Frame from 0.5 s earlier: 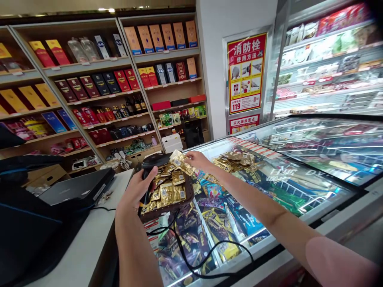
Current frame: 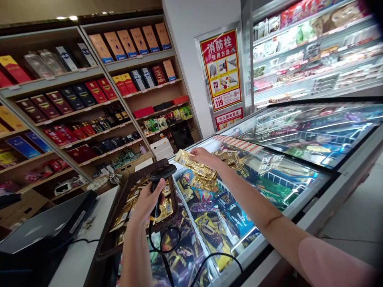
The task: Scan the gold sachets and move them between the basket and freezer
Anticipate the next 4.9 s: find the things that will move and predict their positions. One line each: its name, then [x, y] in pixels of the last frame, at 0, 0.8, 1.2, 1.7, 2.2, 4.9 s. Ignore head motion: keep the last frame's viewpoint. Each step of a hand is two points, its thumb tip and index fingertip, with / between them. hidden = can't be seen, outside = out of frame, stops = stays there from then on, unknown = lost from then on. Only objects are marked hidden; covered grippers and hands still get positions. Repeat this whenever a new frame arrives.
black corded barcode scanner: [159, 176] [165, 175] [138, 182] [106, 198] [106, 198] [122, 191]
gold sachet: [187, 160] [207, 151] hidden hidden hidden hidden
left hand: [167, 179]/[164, 189] [173, 178]/[168, 189] [147, 183]/[144, 192] [114, 196]/[117, 204] [114, 195]/[117, 204] [131, 189]/[131, 197]
right hand: [189, 159]/[190, 159] [212, 151]/[212, 148] [220, 155]/[219, 153] [153, 186]/[152, 183] unknown

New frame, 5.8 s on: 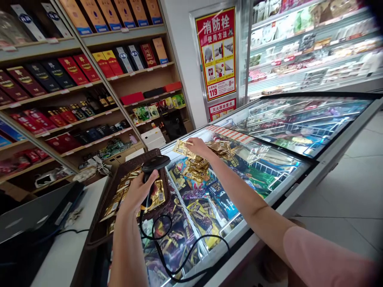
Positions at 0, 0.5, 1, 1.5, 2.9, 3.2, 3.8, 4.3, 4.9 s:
black corded barcode scanner: [152, 167] [151, 169] [99, 184] [97, 188] [160, 168] [160, 168] [143, 172] [98, 187] [105, 184]
gold sachet: hidden hidden hidden hidden [191, 157] [191, 157] [201, 149] hidden hidden
left hand: [158, 171]/[155, 180] [155, 171]/[154, 179] [107, 181]/[112, 191] [102, 185]/[111, 194] [167, 173]/[161, 183] [167, 173]/[161, 183] [151, 174]/[146, 184] [109, 184]/[110, 194] [113, 183]/[117, 191]
right hand: [186, 144]/[186, 144] [188, 150]/[190, 146] [169, 162]/[169, 160] unknown

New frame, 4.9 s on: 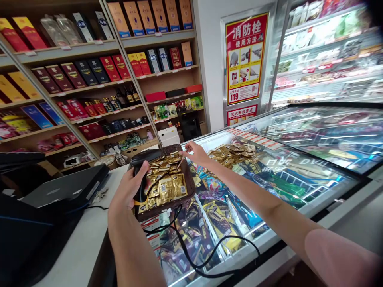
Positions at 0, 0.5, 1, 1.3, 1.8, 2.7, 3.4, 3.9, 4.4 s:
black corded barcode scanner: [142, 162] [172, 156] [198, 155] [197, 155] [191, 156] [127, 171] [150, 161] [168, 158] [190, 159]
gold sachet: [182, 157] [209, 145] [219, 152] [219, 152] [215, 149] hidden hidden hidden hidden
gold sachet: hidden hidden hidden hidden hidden hidden [197, 157] [207, 152] [215, 158]
left hand: [151, 162]/[149, 172] [179, 159]/[173, 168] [207, 158]/[198, 168] [205, 160]/[195, 170] [198, 161]/[190, 170] [137, 168]/[135, 179] [158, 162]/[153, 173] [175, 160]/[169, 170] [197, 163]/[187, 174]
right hand: [182, 151]/[185, 148] [209, 139]/[209, 140] [215, 141]/[214, 144] [214, 142]/[214, 146] [220, 146]/[214, 144] [167, 173]/[163, 172] [202, 147]/[202, 149] [206, 142]/[207, 141] [207, 145]/[209, 147]

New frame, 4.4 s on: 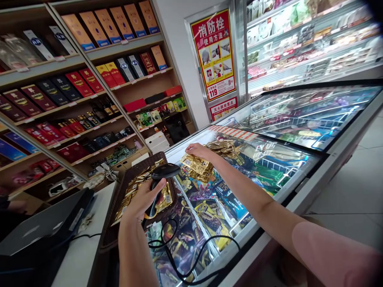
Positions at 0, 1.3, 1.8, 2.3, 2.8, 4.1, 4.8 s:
black corded barcode scanner: [162, 175] [125, 185] [104, 200] [119, 184] [156, 168] [128, 180] [101, 201]
gold sachet: [165, 198] [165, 198] [165, 198] [168, 165] [187, 148] hidden hidden
left hand: [168, 178]/[163, 189] [133, 185]/[130, 195] [113, 198]/[114, 207] [124, 182]/[129, 190] [161, 171]/[161, 179] [134, 178]/[138, 185] [105, 201]/[113, 205]
right hand: [185, 152]/[187, 153] [206, 147]/[205, 144] [164, 192]/[152, 198] [174, 162]/[177, 164] [192, 143]/[194, 148] [197, 164]/[196, 163] unknown

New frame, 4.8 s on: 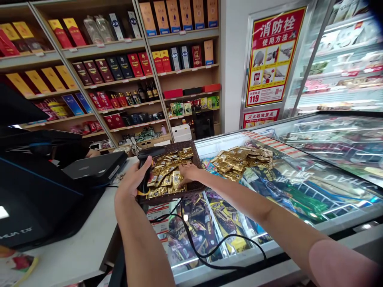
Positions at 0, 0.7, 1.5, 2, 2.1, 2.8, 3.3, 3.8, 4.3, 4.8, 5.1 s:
black corded barcode scanner: [147, 158] [173, 145] [211, 148] [211, 148] [211, 148] [170, 153] [140, 163] [146, 160] [159, 155] [167, 151] [181, 148]
gold sachet: hidden [218, 148] [232, 148] [233, 148] [233, 149] hidden hidden hidden hidden hidden hidden
gold sachet: hidden hidden hidden hidden hidden hidden hidden hidden [185, 173] [184, 164] [204, 152]
left hand: [153, 158]/[153, 166] [179, 147]/[175, 156] [218, 153]/[208, 161] [218, 154]/[209, 163] [217, 154]/[209, 163] [178, 155]/[172, 163] [147, 159]/[144, 170] [153, 158]/[150, 168] [168, 155]/[162, 165] [176, 152]/[170, 161] [186, 149]/[184, 159]

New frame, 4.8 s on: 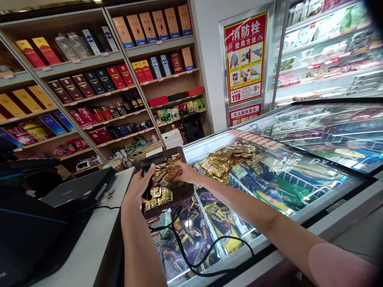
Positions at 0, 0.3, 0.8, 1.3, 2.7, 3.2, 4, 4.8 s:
black corded barcode scanner: [150, 165] [164, 160] [186, 156] [184, 156] [123, 187] [128, 172] [168, 158] [177, 157]
gold sachet: [172, 174] [190, 159] [203, 148] [204, 147] hidden hidden hidden hidden
gold sachet: hidden hidden hidden hidden [160, 181] [177, 164] [198, 149] [198, 148]
left hand: [158, 165]/[155, 174] [167, 161]/[169, 171] [192, 159]/[189, 166] [191, 158]/[187, 167] [132, 181]/[130, 191] [135, 169]/[137, 178] [177, 158]/[173, 166] [184, 159]/[179, 169]
right hand: [175, 181]/[172, 171] [193, 153]/[192, 152] [207, 142]/[204, 140] [208, 141]/[206, 139] [164, 185]/[165, 177] [178, 164]/[180, 165] [198, 146]/[198, 147] [199, 146]/[199, 147]

